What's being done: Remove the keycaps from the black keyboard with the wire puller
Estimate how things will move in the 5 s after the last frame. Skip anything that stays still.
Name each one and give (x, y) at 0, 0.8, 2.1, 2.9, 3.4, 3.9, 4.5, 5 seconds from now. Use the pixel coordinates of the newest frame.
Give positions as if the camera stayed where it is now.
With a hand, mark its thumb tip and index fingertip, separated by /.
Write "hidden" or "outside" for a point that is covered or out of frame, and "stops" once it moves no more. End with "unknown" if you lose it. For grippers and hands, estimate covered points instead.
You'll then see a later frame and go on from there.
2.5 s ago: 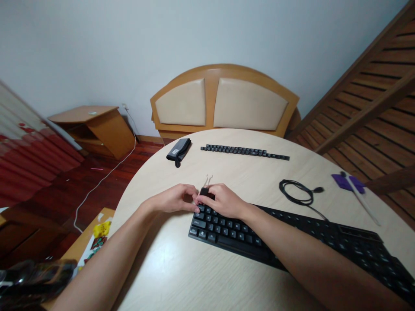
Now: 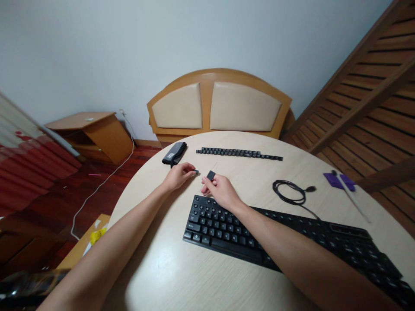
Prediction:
wire keycap puller with black body: (211, 175) (210, 176) (207, 178) (216, 191) (217, 194) (216, 199) (215, 198) (213, 199)
black keycap: (197, 173) (200, 154) stops
left hand: (197, 172)/(195, 171) (197, 155)/(196, 153) (197, 164)/(196, 159) (199, 211)/(204, 207) (200, 216)/(202, 209) (201, 217)/(203, 207) (202, 217)/(204, 210) (202, 216)/(206, 212)
right hand: (201, 178)/(202, 186) (200, 180)/(201, 187) (198, 182)/(198, 190) (206, 193)/(204, 198) (206, 196)/(203, 202) (205, 200)/(197, 203) (204, 201)/(201, 209) (203, 203)/(198, 207)

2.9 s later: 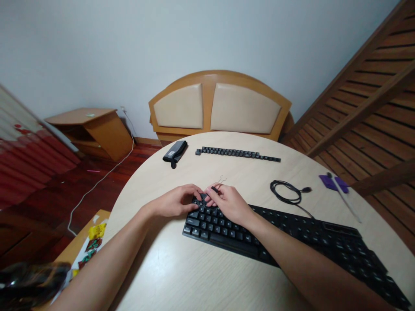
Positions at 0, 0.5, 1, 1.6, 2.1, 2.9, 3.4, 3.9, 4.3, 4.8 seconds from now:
wire keycap puller with black body: (216, 188) (216, 191) (216, 196) (215, 195) (212, 195) (214, 192) (216, 191) (223, 183) stops
black keycap: hidden hidden hidden hidden hidden hidden hidden (202, 191) (198, 182) (198, 182)
left hand: (199, 207)/(204, 203) (200, 212)/(201, 205) (201, 213)/(203, 203) (202, 212)/(204, 206) (201, 212)/(205, 208) (202, 212)/(205, 209) (203, 212)/(203, 211) (201, 193)/(202, 192) (196, 185)/(197, 182) (197, 185)/(197, 183)
right hand: (206, 189)/(204, 195) (206, 192)/(202, 199) (205, 196)/(197, 199) (204, 197)/(200, 205) (203, 199)/(198, 203) (205, 196)/(201, 204) (207, 195)/(205, 202) (213, 184)/(211, 191) stops

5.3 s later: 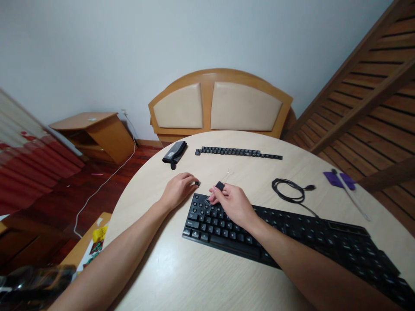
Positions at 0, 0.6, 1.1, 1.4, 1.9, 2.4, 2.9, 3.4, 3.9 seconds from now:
wire keycap puller with black body: (220, 185) (220, 185) (220, 186) (220, 186) (219, 188) (216, 190) (214, 194) (212, 198) (211, 200)
black keycap: (197, 183) (204, 153) stops
left hand: (198, 186)/(199, 184) (204, 155)/(206, 154) (201, 155)/(203, 153) (201, 155)/(202, 152) (203, 164)/(204, 159) (204, 202)/(209, 197) (200, 208)/(210, 199) (199, 209)/(210, 202) (202, 213)/(208, 209)
right hand: (211, 187)/(209, 195) (211, 188)/(209, 196) (211, 189)/(210, 197) (211, 189)/(210, 197) (210, 189)/(209, 198) (208, 193)/(208, 204) (206, 198)/(209, 208) (205, 200)/(212, 214) (205, 204)/(209, 211)

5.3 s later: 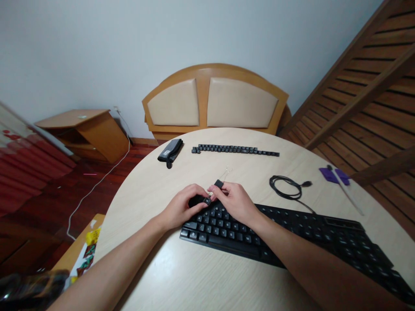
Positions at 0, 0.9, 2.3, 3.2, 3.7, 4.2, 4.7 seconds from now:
wire keycap puller with black body: (219, 183) (220, 182) (219, 185) (219, 185) (216, 192) (218, 188) (220, 188)
black keycap: (207, 201) (199, 181) (203, 151) stops
left hand: (207, 205)/(210, 199) (198, 184)/(201, 179) (202, 153)/(204, 151) (206, 177)/(207, 170) (211, 200)/(214, 203) (210, 197)/(215, 200) (202, 198)/(213, 200)
right hand: (210, 187)/(209, 196) (211, 185)/(211, 189) (210, 188)/(209, 193) (212, 186)/(209, 194) (211, 197)/(212, 208) (213, 191)/(213, 198) (215, 192)/(216, 199)

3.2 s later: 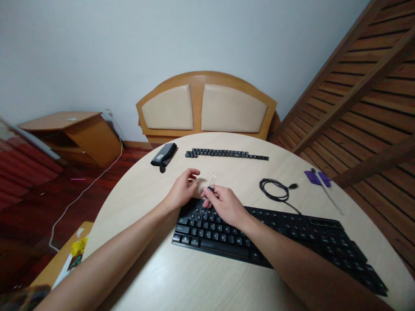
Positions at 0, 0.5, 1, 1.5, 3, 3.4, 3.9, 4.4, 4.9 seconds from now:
wire keycap puller with black body: (211, 188) (207, 196) (210, 191) (212, 191) (208, 196) (208, 201) (211, 193) stops
left hand: (198, 180)/(200, 174) (203, 203)/(206, 207) (202, 201)/(207, 203) (194, 202)/(205, 203) (204, 218)/(210, 202) (203, 210)/(210, 207) (203, 215)/(208, 211) (201, 217)/(208, 211) (202, 218)/(207, 206)
right hand: (204, 189)/(201, 198) (202, 201)/(204, 212) (205, 194)/(205, 201) (207, 195)/(208, 203) (203, 201)/(201, 202) (202, 206)/(196, 203) (206, 198)/(206, 197) (207, 196)/(208, 196) (206, 198)/(208, 199)

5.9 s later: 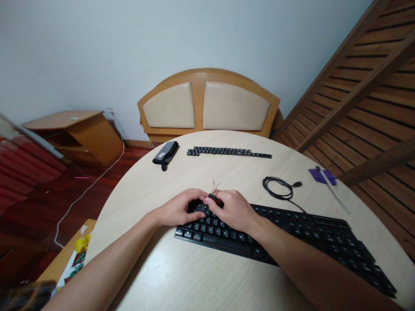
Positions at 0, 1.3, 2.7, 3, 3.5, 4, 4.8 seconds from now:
wire keycap puller with black body: (212, 195) (213, 193) (218, 185) (218, 185) (219, 185) (222, 194) (226, 198)
black keycap: hidden hidden (208, 204) (209, 205) (210, 209) (198, 167) (201, 153)
left hand: (205, 216)/(211, 202) (208, 217)/(209, 210) (208, 209)/(212, 204) (209, 209)/(213, 205) (210, 210)/(215, 207) (198, 170)/(198, 166) (201, 156)/(203, 154)
right hand: (207, 199)/(210, 205) (208, 197)/(210, 205) (211, 189)/(212, 199) (212, 189)/(210, 198) (212, 188)/(209, 194) (215, 198)/(212, 208) (218, 199)/(212, 208)

